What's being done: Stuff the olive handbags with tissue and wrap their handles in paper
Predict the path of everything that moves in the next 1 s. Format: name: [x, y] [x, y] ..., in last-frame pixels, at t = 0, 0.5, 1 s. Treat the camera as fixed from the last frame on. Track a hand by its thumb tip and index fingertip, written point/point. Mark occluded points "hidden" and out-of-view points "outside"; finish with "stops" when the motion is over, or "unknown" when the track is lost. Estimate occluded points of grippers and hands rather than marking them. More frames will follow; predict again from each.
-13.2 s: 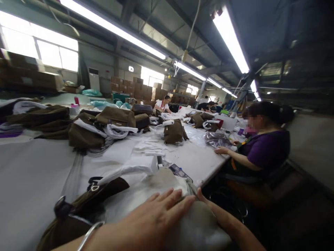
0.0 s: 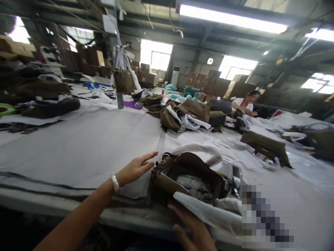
left hand: [158, 162]/[161, 154] [142, 162]/[146, 159] [118, 157]/[123, 158]
right hand: [173, 224]/[169, 208] [143, 235]/[138, 230] [116, 207]/[121, 184]

